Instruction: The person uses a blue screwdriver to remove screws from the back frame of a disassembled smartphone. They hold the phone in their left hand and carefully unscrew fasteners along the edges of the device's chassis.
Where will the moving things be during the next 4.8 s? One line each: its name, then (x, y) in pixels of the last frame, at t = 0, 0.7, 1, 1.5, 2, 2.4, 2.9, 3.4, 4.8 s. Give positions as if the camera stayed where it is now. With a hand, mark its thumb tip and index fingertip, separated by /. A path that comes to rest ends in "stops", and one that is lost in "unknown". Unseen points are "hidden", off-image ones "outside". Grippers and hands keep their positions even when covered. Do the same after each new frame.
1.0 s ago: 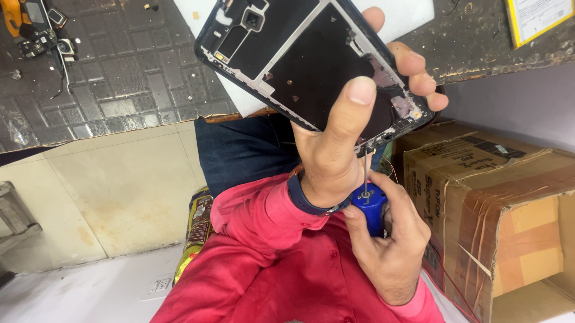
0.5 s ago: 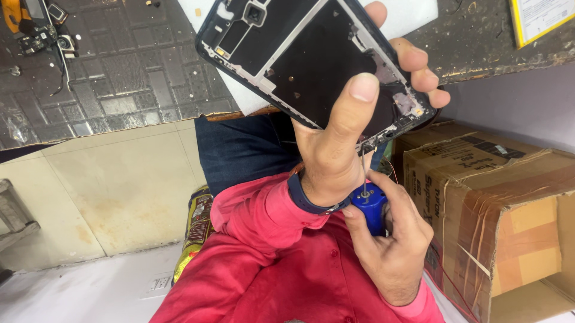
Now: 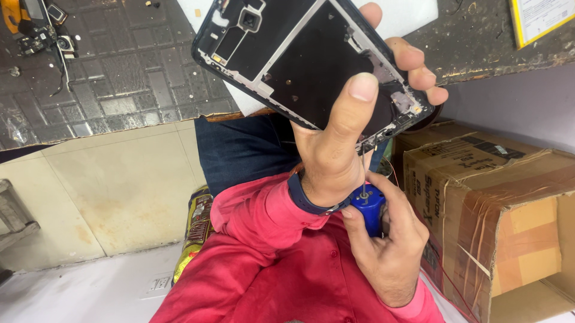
black smartphone frame: (314, 59) (310, 60) (311, 60) (310, 60) (312, 57) (314, 57) (318, 56) (320, 56) (362, 49)
left hand: (363, 85)/(364, 48) (361, 84)/(362, 47) (362, 83)/(364, 46) (362, 82)/(363, 48) (367, 78)/(369, 48) (372, 80)/(372, 47) (374, 82)/(377, 48) (374, 83)/(377, 49) (349, 79)/(404, 55)
right hand: (347, 204)/(374, 175) (345, 203)/(373, 173) (346, 203)/(374, 172) (344, 203)/(372, 174) (345, 202)/(372, 172) (345, 202)/(370, 173) (345, 202)/(371, 171) (343, 202)/(371, 171) (340, 204)/(391, 157)

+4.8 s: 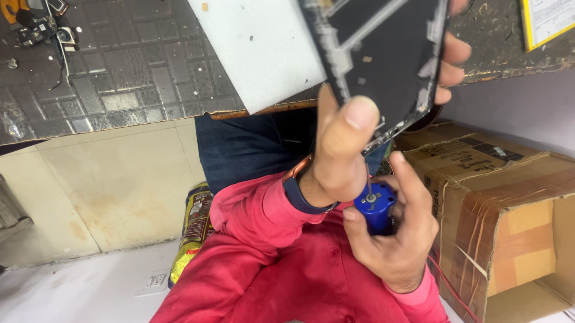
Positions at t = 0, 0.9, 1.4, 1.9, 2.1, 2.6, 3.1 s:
black smartphone frame: (382, 45) (439, 60) (389, 54) (361, 53) (363, 56) (365, 57) (356, 50)
blue motorized screwdriver: (375, 205) (392, 211) (382, 208) (378, 204) (376, 206) (379, 202) (380, 202)
left hand: (369, 75)/(423, 52) (385, 98)/(468, 84) (312, 81)/(424, 55) (299, 74)/(406, 46) (305, 76)/(407, 46) (320, 83)/(406, 49) (340, 80)/(411, 40)
right hand: (348, 203)/(402, 156) (365, 206)/(402, 174) (358, 204)/(387, 177) (356, 202)/(375, 175) stops

